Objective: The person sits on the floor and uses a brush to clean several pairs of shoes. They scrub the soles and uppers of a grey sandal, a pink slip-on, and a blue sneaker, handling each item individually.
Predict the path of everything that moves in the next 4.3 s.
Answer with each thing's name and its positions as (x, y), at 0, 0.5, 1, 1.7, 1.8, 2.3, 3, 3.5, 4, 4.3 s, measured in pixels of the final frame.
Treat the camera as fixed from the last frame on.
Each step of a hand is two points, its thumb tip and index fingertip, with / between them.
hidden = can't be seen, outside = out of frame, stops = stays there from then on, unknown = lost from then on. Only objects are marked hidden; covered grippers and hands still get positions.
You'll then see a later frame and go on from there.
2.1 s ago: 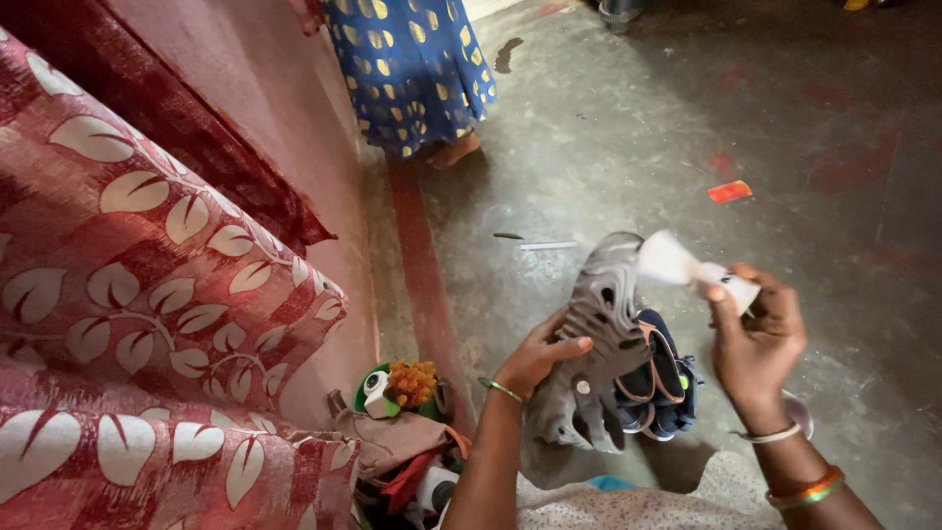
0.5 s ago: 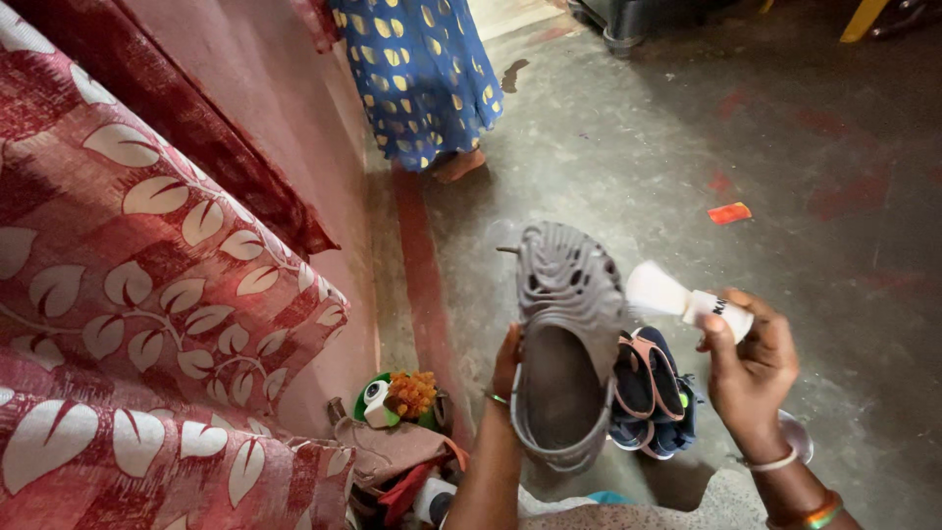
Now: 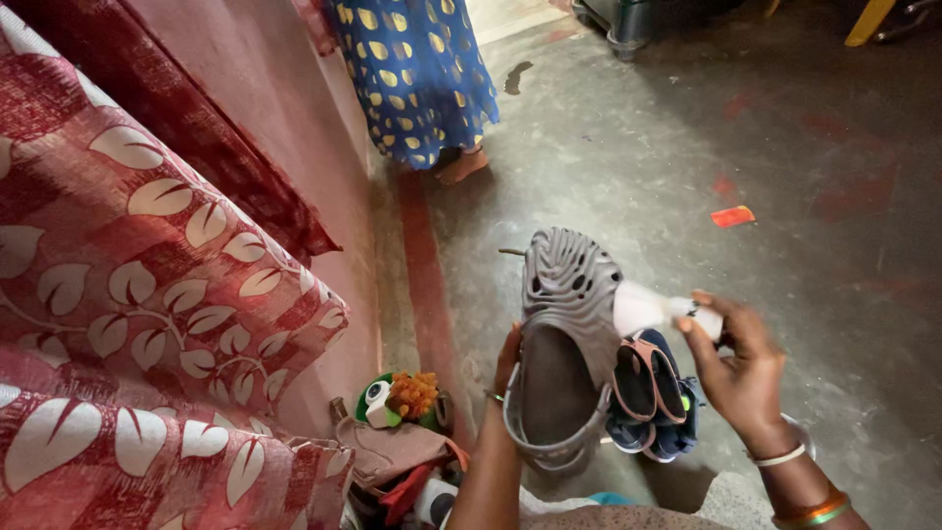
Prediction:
white shaving brush: (665, 312) (652, 313) (637, 336) (642, 340) (629, 344) (571, 389) (582, 379) (639, 335) (590, 376) (632, 338)
grey clog sandal: (565, 349) (551, 343) (521, 327) (509, 321) (504, 322) (506, 324) (496, 329) (503, 332) stops
left hand: (516, 328)/(544, 335) (508, 325)/(547, 322) (480, 318)/(518, 294) (470, 326)/(496, 292) (471, 327)/(497, 294) (478, 330)/(500, 323) (470, 330)/(495, 309) (468, 331)/(497, 307) (468, 329)/(502, 303) (469, 325)/(501, 297)
right hand: (684, 326)/(700, 299) (670, 326)/(679, 300) (664, 333)/(665, 315) (660, 362)/(678, 340) (631, 364)/(657, 337) (571, 413)/(583, 385) (582, 402)/(596, 378) (639, 342)/(654, 319) (595, 392)/(607, 363) (629, 352)/(649, 330)

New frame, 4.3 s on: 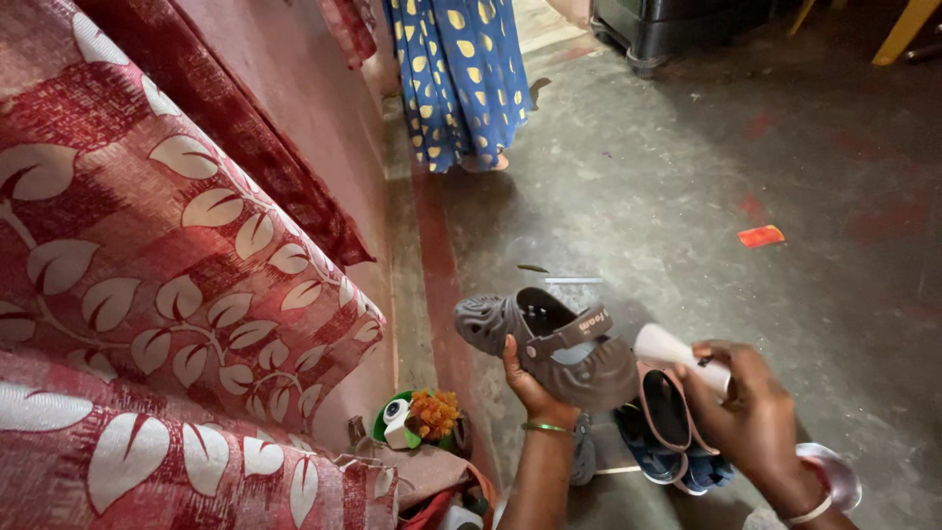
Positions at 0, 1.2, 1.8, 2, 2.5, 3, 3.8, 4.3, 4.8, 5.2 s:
white shaving brush: (683, 359) (721, 342) (763, 312) (781, 317) (763, 315) (749, 320) (746, 322) (761, 324) (737, 356) (706, 388)
grey clog sandal: (546, 342) (589, 375) (692, 361) (662, 354) (609, 380) (611, 385) (606, 369) (602, 477) stops
pink and black sandal: (662, 405) (662, 405) (662, 405) (662, 405) (662, 405) (662, 405) (662, 405) (641, 377) (628, 398) (601, 364)
left hand: (507, 338)/(540, 311) (519, 340)/(548, 317) (576, 359)/(596, 357) (541, 348)/(569, 343) (551, 385)/(549, 374) (596, 408)/(586, 407) (595, 409)/(579, 396) (618, 382)/(612, 384) (583, 395)/(563, 355) (579, 369)/(554, 335)
right hand: (680, 373)/(702, 352) (722, 347)/(741, 331) (757, 322)/(782, 316) (780, 318)/(804, 316) (770, 314)/(791, 308) (756, 319)/(772, 313) (752, 323)/(768, 316) (773, 325)/(788, 321) (759, 368)/(766, 356) (712, 400)/(719, 372)

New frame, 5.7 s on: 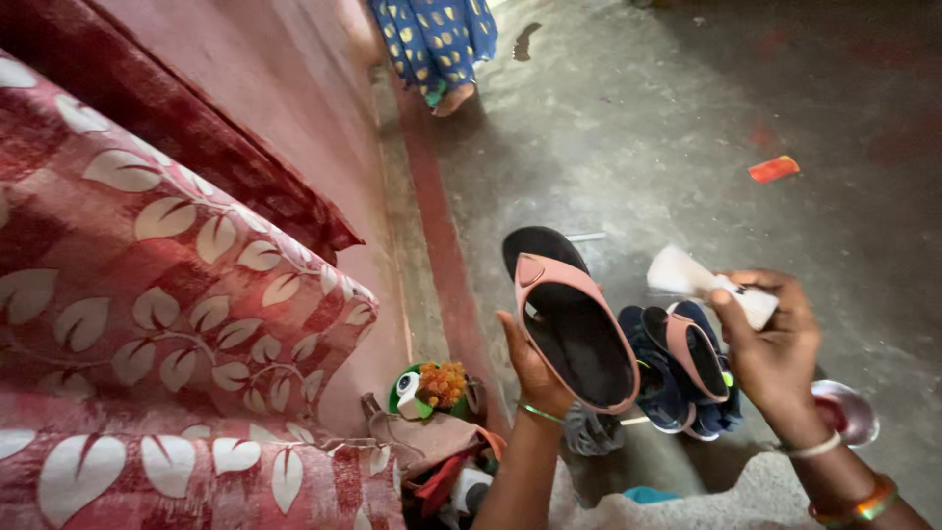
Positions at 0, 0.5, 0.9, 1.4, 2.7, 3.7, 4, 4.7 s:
white shaving brush: (711, 289) (640, 343) (638, 373) (653, 326) (721, 265) (708, 271) (722, 259) (677, 273)
pink and black sandal: (571, 319) (575, 319) (574, 313) (607, 322) (624, 340) (631, 348) (619, 346) (610, 344)
left hand: (506, 314)/(564, 287) (534, 299)/(583, 279) (533, 292)/(576, 273) (563, 292)/(606, 275) (600, 301)/(612, 295) (614, 316)/(628, 311) (598, 313)/(622, 312) (593, 308)/(620, 307)
right hand: (716, 295)/(732, 280) (642, 351)/(653, 329) (641, 377)/(649, 357) (648, 334)/(660, 311) (721, 293)/(739, 270) (722, 293)/(737, 271) (730, 280)/(749, 260) (702, 292)/(715, 271)

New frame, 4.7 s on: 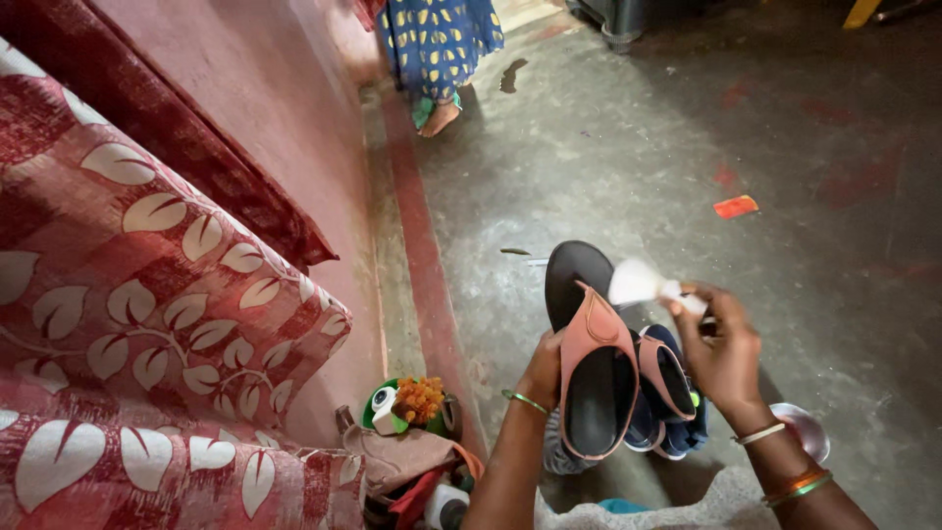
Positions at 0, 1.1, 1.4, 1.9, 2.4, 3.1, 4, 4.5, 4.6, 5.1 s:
white shaving brush: (656, 290) (625, 328) (617, 345) (630, 325) (652, 325) (652, 362) (647, 358) (617, 332) (608, 343) (596, 411)
pink and black sandal: (592, 350) (569, 333) (556, 331) (568, 334) (559, 332) (555, 325) (532, 322) (556, 328) (559, 332) (507, 335)
left hand: (577, 322)/(603, 322) (558, 303)/(558, 281) (545, 298)/(546, 278) (558, 302)/(557, 282) (516, 292)/(570, 283) (510, 286)/(557, 273) (498, 302)/(558, 286) (525, 298)/(586, 284) (527, 299)/(582, 284) (486, 305)/(536, 293)
right hand: (679, 308)/(691, 290) (639, 342)/(648, 321) (633, 365)/(639, 346) (636, 346)/(650, 335) (668, 339)/(674, 320) (673, 363)/(672, 349) (658, 363)/(674, 357) (632, 355)/(640, 339) (615, 363)/(623, 343) (614, 436)/(606, 412)

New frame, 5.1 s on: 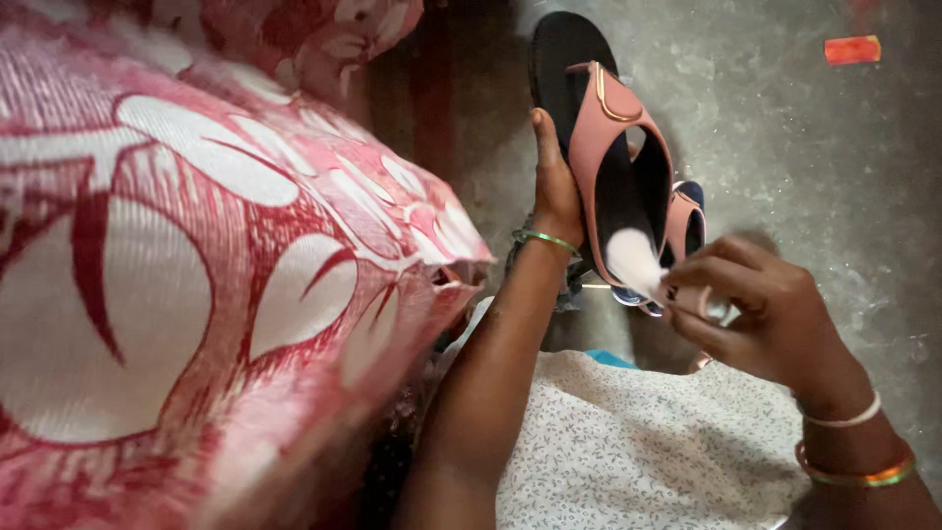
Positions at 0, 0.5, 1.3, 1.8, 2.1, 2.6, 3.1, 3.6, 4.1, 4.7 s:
white shaving brush: (659, 280) (664, 186) (780, 209) (759, 180) (757, 186) (792, 174) (870, 197) (859, 162) (850, 153) (697, 223)
pink and black sandal: (606, 150) (589, 142) (603, 181) (574, 229) (599, 224) (611, 210) stops
pink and black sandal: (683, 224) (683, 224) (683, 224) (683, 224) (683, 224) (683, 224) (700, 199) (748, 165) (799, 268) (751, 184)
left hand: (534, 114)/(604, 111) (551, 105)/(612, 97) (575, 131)/(619, 136) (549, 210)/(552, 223) (579, 208)/(574, 223) (565, 196)/(552, 197) (681, 220)/(660, 198) (655, 184)/(652, 171) (534, 194)/(568, 171) (591, 164)/(610, 128)
right hand: (673, 313)/(675, 284) (668, 217)/(690, 191) (786, 220)/(823, 250) (761, 190)/(796, 166) (759, 195)/(788, 176) (793, 187)/(829, 169) (883, 203)/(923, 188) (876, 176)/(913, 160) (913, 169)/(893, 156) (709, 255)/(737, 212)

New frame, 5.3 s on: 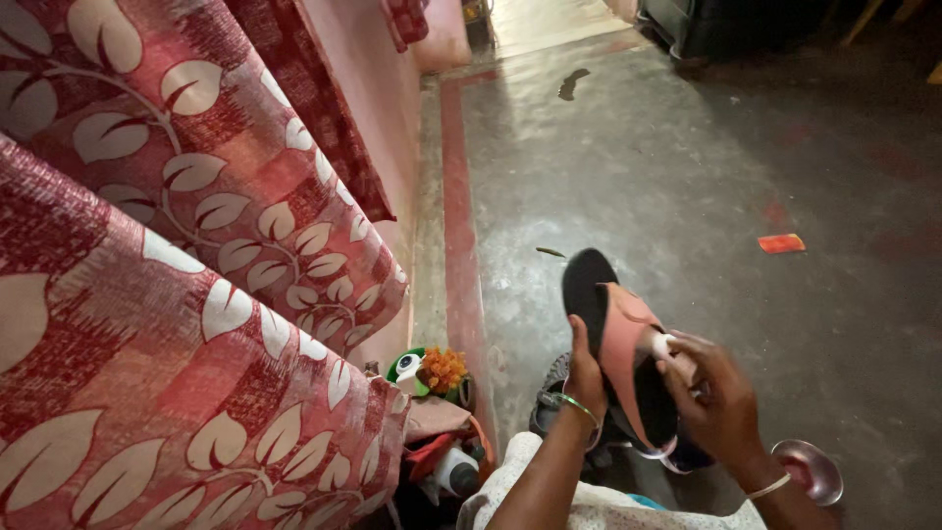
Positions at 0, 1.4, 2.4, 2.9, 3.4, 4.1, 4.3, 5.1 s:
white shaving brush: (665, 350) (677, 362) (726, 319) (705, 331) (689, 350) (696, 341) (727, 313) (632, 367)
pink and black sandal: (620, 350) (615, 349) (645, 387) (642, 390) (625, 377) (621, 374) (620, 376) (601, 350)
left hand: (571, 316)/(621, 308) (572, 321)/(589, 316) (608, 338)/(601, 382) (600, 328)/(657, 339) (578, 324)/(639, 327) (574, 322)/(637, 326) (566, 323)/(627, 322) (550, 321)/(598, 303)
right hand: (662, 369)/(672, 343) (690, 377)/(690, 356) (733, 345)/(754, 323) (727, 351)/(742, 331) (704, 368)/(713, 343) (714, 361)/(730, 333) (731, 342)/(751, 315) (631, 390)/(629, 358)

